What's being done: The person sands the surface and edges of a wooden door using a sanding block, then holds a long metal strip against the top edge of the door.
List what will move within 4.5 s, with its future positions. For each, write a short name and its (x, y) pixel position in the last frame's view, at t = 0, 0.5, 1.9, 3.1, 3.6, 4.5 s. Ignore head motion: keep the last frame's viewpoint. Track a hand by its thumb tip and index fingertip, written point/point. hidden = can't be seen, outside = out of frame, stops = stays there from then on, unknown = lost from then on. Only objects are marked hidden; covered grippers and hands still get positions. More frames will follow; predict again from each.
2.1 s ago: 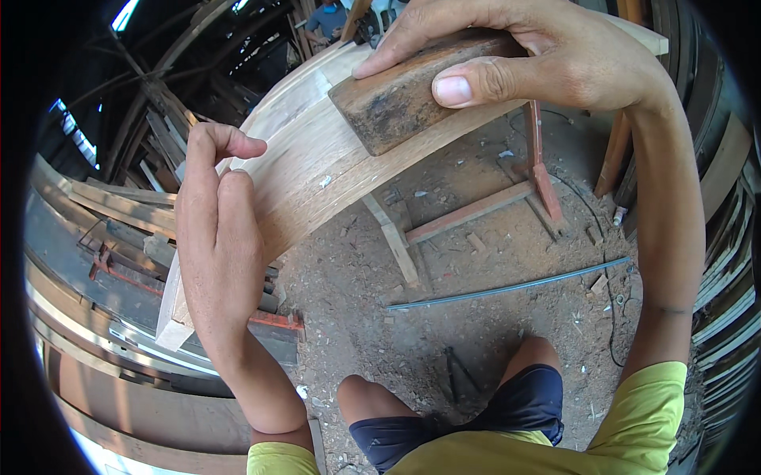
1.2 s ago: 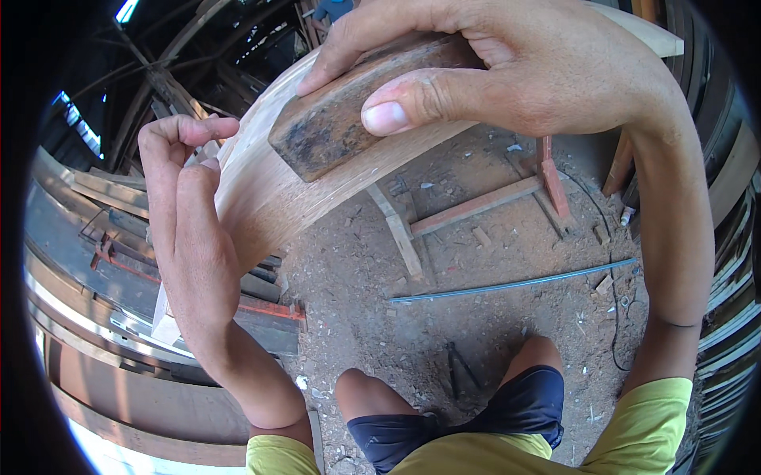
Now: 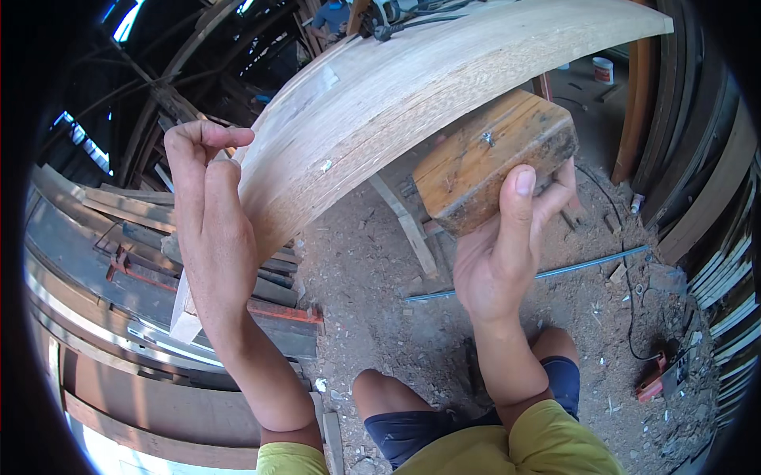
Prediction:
brown wooden sanding block: (492, 160) (457, 154) (434, 219) (481, 333) stops
long bluish metal strip: (537, 275) (537, 275) (537, 275) (534, 283) (540, 285) (499, 259)
left hand: (223, 165)/(233, 139) (225, 169)/(240, 150) (223, 171)/(240, 145) (234, 136)/(259, 147) (234, 129)/(253, 147) (347, 305)/(323, 283)
right hand: (529, 173)/(555, 132) (485, 146)/(510, 121) (443, 220)/(483, 186) (528, 288)/(524, 280) (543, 281)/(542, 272) (555, 182)/(551, 163)

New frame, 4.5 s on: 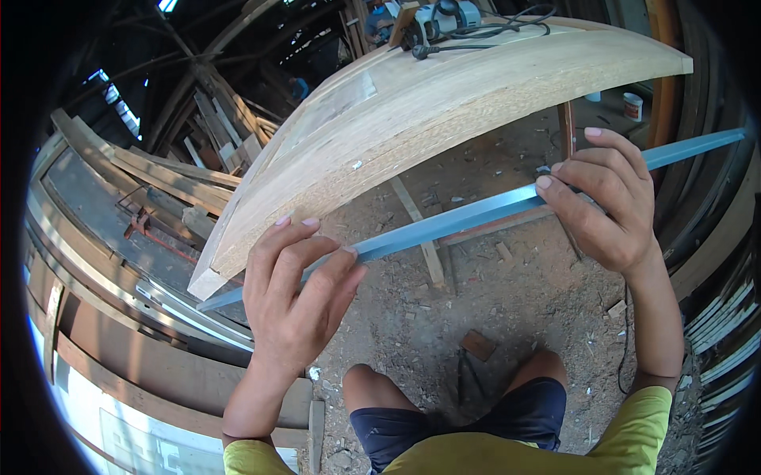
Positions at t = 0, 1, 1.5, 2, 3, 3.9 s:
long bluish metal strip: (458, 220) (427, 159) (424, 167) (424, 167) (379, 162) (441, 144)
left hand: (360, 279)/(345, 254) (325, 218)/(317, 194) (331, 220)/(320, 196) (330, 219)/(319, 194) (315, 214)/(306, 192) (340, 207)/(330, 187)
right hand: (550, 201)/(545, 184) (525, 127)/(509, 101) (526, 126)/(514, 99) (529, 126)/(513, 98) (523, 120)/(513, 94) (522, 116)/(510, 93)

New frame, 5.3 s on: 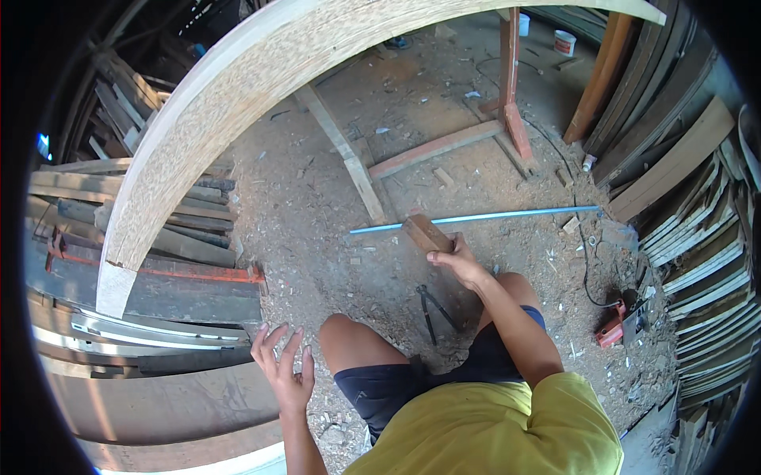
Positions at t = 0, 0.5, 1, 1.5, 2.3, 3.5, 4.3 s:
brown wooden sanding block: (428, 236) (585, 187) (577, 93) (559, 62) (500, 65) (455, 76) (442, 67)
left hand: (305, 351)/(300, 334) (392, 418)/(432, 383) outside outside outside outside outside
right hand: (428, 256)/(435, 239) (611, 237)/(533, 199) (608, 161)/(539, 129) (596, 179)/(573, 106) (550, 136)/(497, 109) (460, 120)/(460, 117) (451, 107)/(428, 110)

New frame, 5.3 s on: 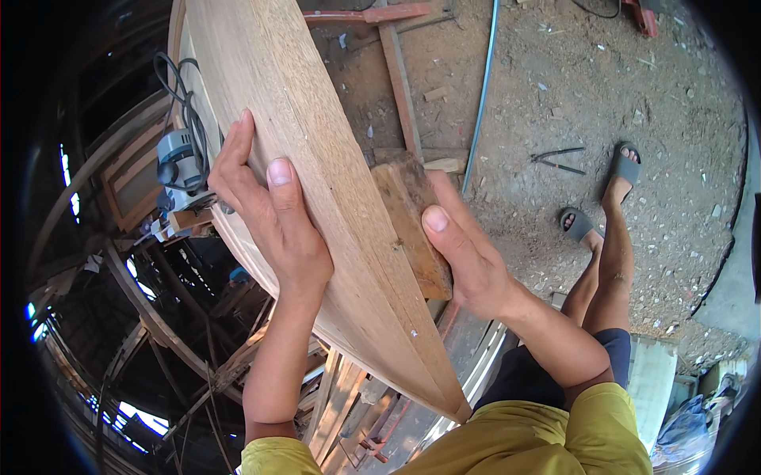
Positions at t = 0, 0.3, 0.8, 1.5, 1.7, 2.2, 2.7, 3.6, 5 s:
brown wooden sanding block: (413, 227) (402, 184) (376, 62) outside outside outside hidden hidden (478, 354)
left hand: (276, 162)/(243, 118) (288, 163)/(250, 118) (309, 167)/(261, 118) (332, 206)/(291, 153) (339, 221)/(295, 160) (340, 234)/(301, 176) (342, 238)/(306, 184) (349, 249)/(308, 190) (350, 266)/(306, 220)
right hand: (428, 210)/(398, 176) (420, 149)/(385, 143) (384, 26)/(351, 43) outside unknown

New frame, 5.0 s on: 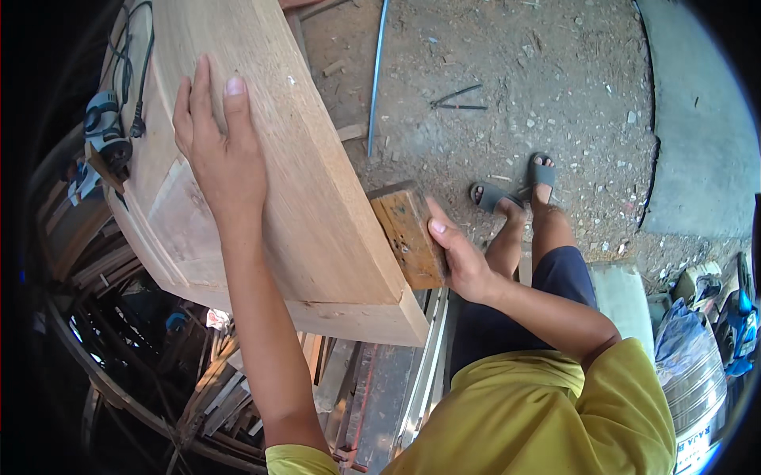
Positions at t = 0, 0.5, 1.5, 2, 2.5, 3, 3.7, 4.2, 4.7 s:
brown wooden sanding block: (408, 235) (423, 310) (405, 286) (384, 248) (369, 195) (381, 237) (390, 242) (429, 273) (452, 320)
left hand: (236, 75)/(206, 55) (223, 91)/(197, 67) (217, 89)/(193, 66) (218, 88)/(195, 67) (223, 87)/(194, 66) (220, 90)/(193, 68) (223, 86)/(195, 67) (224, 79)/(194, 59) (243, 77)/(206, 57)
right hand: (431, 219)/(398, 195) (438, 302)/(409, 277) (426, 275)/(397, 246) (411, 236)/(379, 206) (390, 167)/(346, 173) (406, 225)/(376, 191) (411, 224)/(376, 212) (458, 274)/(433, 238) (445, 344)/(478, 267)

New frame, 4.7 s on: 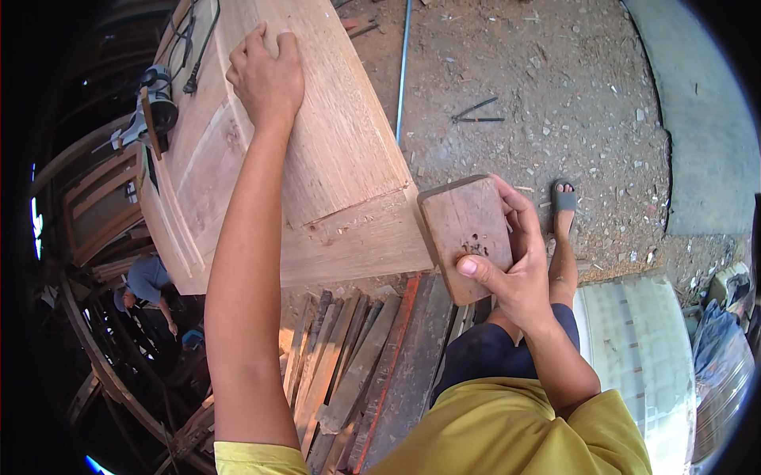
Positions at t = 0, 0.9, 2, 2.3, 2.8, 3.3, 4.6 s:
brown wooden sanding block: (466, 237) (459, 259) (435, 239) (424, 241) (436, 250) (408, 192) outside
left hand: (286, 35)/(259, 25) (286, 35)/(259, 26) (290, 32)/(259, 28) (291, 30)/(259, 27) (296, 29)/(261, 26) (280, 39)/(260, 30) (280, 57)/(265, 28)
right hand: (458, 261)/(489, 183) (461, 269)/(497, 197) (436, 270)/(464, 210) (433, 254)/(459, 181) (448, 261)/(470, 194) (411, 184)/(439, 125) outside

